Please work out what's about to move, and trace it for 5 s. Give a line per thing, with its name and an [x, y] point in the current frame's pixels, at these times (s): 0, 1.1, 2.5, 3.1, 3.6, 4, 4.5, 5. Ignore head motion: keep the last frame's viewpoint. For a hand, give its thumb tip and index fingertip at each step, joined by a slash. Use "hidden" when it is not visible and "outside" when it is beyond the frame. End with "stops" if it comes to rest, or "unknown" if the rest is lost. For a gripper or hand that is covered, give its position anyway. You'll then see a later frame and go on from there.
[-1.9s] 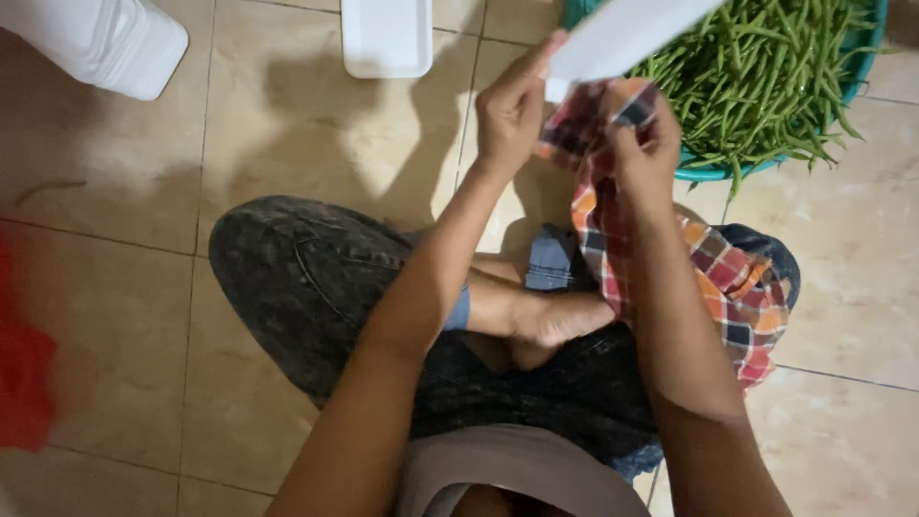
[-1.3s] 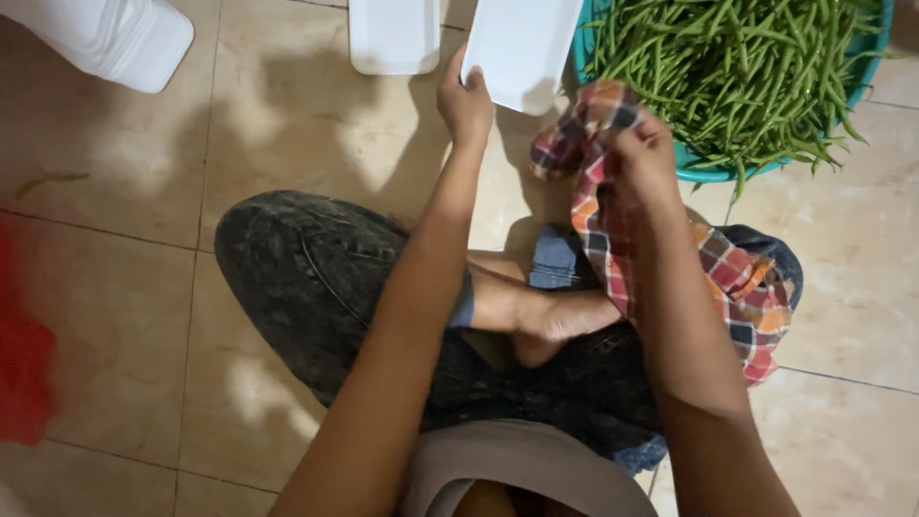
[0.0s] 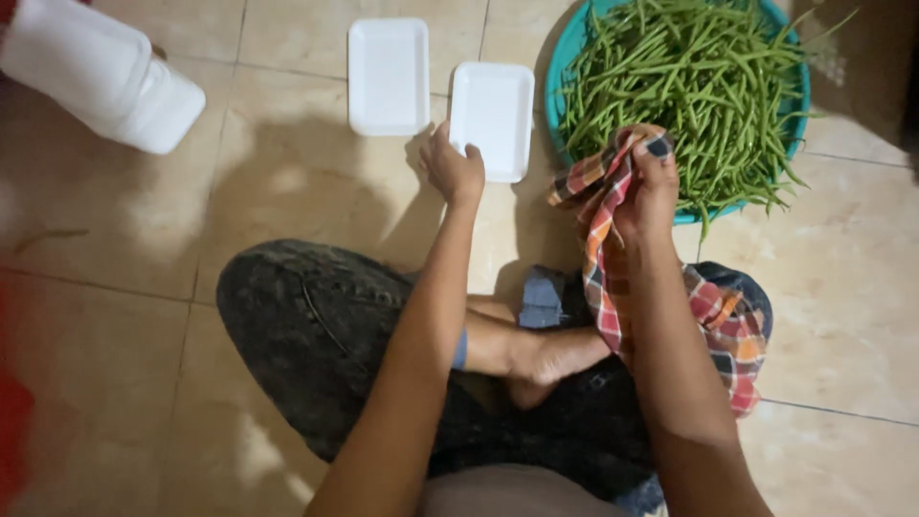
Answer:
red and orange plaid cloth: [632, 266] [633, 267] [629, 252] [630, 254] [633, 222] [614, 219] [620, 237] [633, 226]
left hand: [468, 147]/[447, 122] [472, 149]/[453, 122] [527, 121]/[525, 96] [657, 88]/[656, 74] [621, 105]/[626, 109] [599, 134]/[602, 128] [603, 141]/[601, 139] [613, 151]/[611, 154]
right hand: [632, 141]/[641, 131] [628, 152]/[635, 132] [658, 143]/[665, 136] [672, 134]/[667, 121] [676, 122]/[671, 118] [626, 111]/[630, 95] [620, 116]/[623, 102] [655, 95]/[659, 83]

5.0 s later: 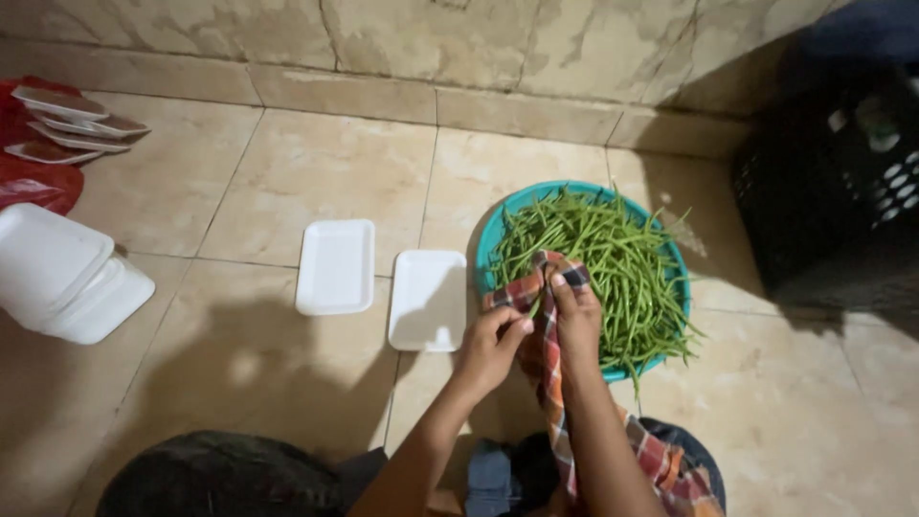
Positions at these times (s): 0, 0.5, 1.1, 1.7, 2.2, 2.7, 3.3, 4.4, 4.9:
red and orange plaid cloth: [560, 388] [568, 380] [565, 377] [573, 383] [560, 397] [560, 412] [553, 413] [603, 434] [589, 405]
green bean: [536, 306] [546, 312] [542, 310] [532, 284] [549, 289] [543, 311] hidden [487, 248] [479, 312]
left hand: [529, 321]/[529, 324] [531, 334]/[531, 343] [525, 339]/[525, 344] [516, 323]/[518, 328] [531, 329]/[534, 331] [534, 333]/[538, 334] [523, 304]/[517, 306] [476, 215]/[482, 215] [489, 276]/[489, 261]
right hand: [550, 276]/[552, 268] [578, 275]/[580, 267] [575, 275]/[576, 270] [585, 280]/[585, 274] [557, 278]/[559, 257] [556, 276]/[560, 265] [538, 287]/[531, 283] [511, 309]/[504, 314] [531, 273]/[514, 268]

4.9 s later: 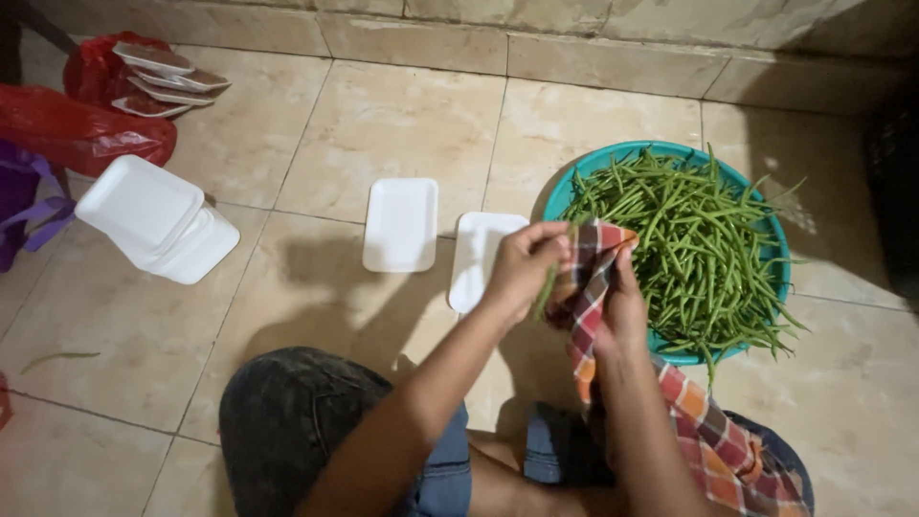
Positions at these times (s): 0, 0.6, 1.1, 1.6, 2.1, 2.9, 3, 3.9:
red and orange plaid cloth: [661, 391] [660, 402] [677, 403] [669, 398] [662, 394] stops
green bean: [547, 280] [569, 305] [588, 327] hidden hidden [540, 223] [529, 220] hidden
left hand: [562, 244]/[563, 227] [591, 293]/[592, 276] [603, 309]/[607, 300] [579, 266]/[587, 254] [573, 243]/[571, 236] [554, 229]/[551, 227] [533, 214]/[532, 211] [576, 265]/[582, 256]
right hand: [610, 243]/[590, 236] [609, 264]/[593, 262] [670, 252]/[642, 244] [591, 252]/[578, 249] [579, 265]/[562, 282] [559, 262]/[558, 298] [553, 268]/[552, 301] [588, 263]/[575, 255]

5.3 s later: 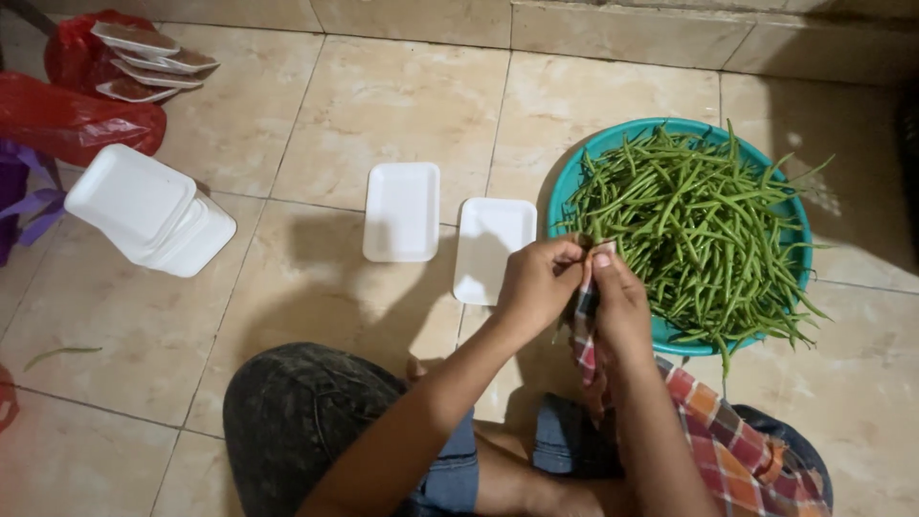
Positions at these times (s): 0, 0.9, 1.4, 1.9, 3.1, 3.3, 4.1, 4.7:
red and orange plaid cloth: [682, 404] [676, 404] [681, 400] [678, 395] [705, 418] [705, 415] [688, 412] [691, 413]
green bean: hidden [543, 216] [483, 227] [476, 247] stops
green bean: hidden hidden hidden hidden hidden [614, 217] [571, 252] [534, 281]
left hand: [588, 267]/[592, 257] [554, 225]/[553, 222] [485, 209]/[482, 208] [478, 232]/[478, 232] [599, 243]/[596, 249] [582, 231]/[590, 234] [577, 280]/[584, 277] [596, 306]/[594, 299]
right hand: [598, 250]/[583, 264] [557, 257]/[552, 293] [567, 267]/[563, 288] [569, 269]/[569, 293] [583, 282]/[573, 290] [607, 260]/[594, 266] [588, 261]/[573, 257] [614, 259]/[596, 269]

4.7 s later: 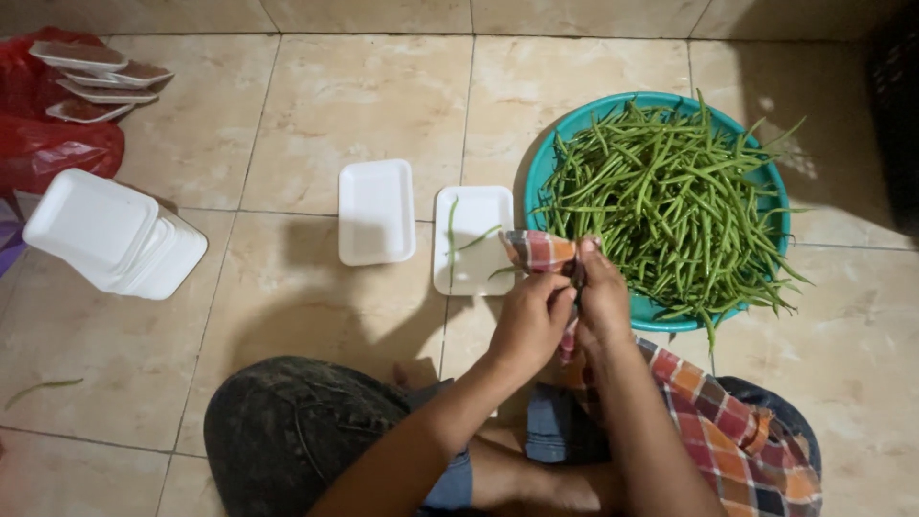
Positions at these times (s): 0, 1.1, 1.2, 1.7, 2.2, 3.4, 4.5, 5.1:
red and orange plaid cloth: [672, 388] [686, 387] [689, 387] [692, 385] [689, 383] [666, 379] [668, 381] [668, 393]
green bean: [451, 240] [499, 220] [501, 224] [502, 220] [497, 223] [437, 248] stops
green bean: [508, 270] [596, 303] [600, 304] [601, 306] [595, 313] [558, 315] [572, 264] [568, 347]
left hand: [571, 290]/[569, 282] [562, 224]/[555, 205] [552, 257]/[554, 229] [576, 225]/[563, 219] [527, 225]/[513, 249] [552, 285]/[556, 291] [556, 310]/[558, 333] [547, 255]/[546, 245]
right hand: [587, 241]/[570, 252] [654, 232]/[633, 237] [656, 232]/[637, 239] [650, 231]/[628, 240] [629, 232]/[613, 246] [610, 234]/[594, 241] [603, 236]/[591, 224] [557, 250]/[551, 292]

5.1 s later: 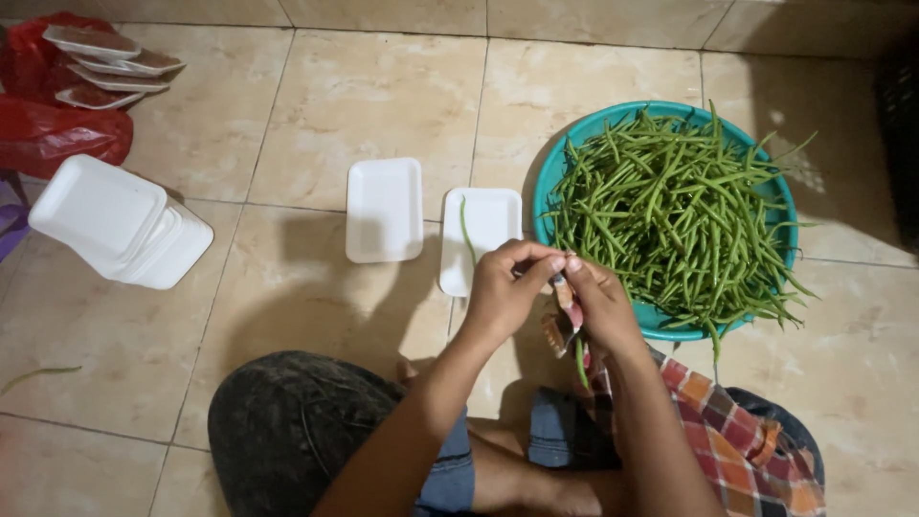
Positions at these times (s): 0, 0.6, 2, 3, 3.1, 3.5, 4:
green bean: [580, 352] [514, 244] [554, 308] [583, 293] [591, 296] [600, 294] [597, 266]
left hand: [563, 259]/[562, 248] [474, 202]/[475, 202] [558, 264]/[588, 260] [563, 312]/[564, 315] [565, 318]/[567, 319] [566, 322]/[565, 328] [559, 308]/[566, 308]
right hand: [572, 254]/[564, 296] [554, 279]/[565, 325] [586, 254]/[575, 256] [618, 252]/[603, 254] [631, 249]/[615, 253] [650, 250]/[634, 252] [666, 231]/[634, 231]

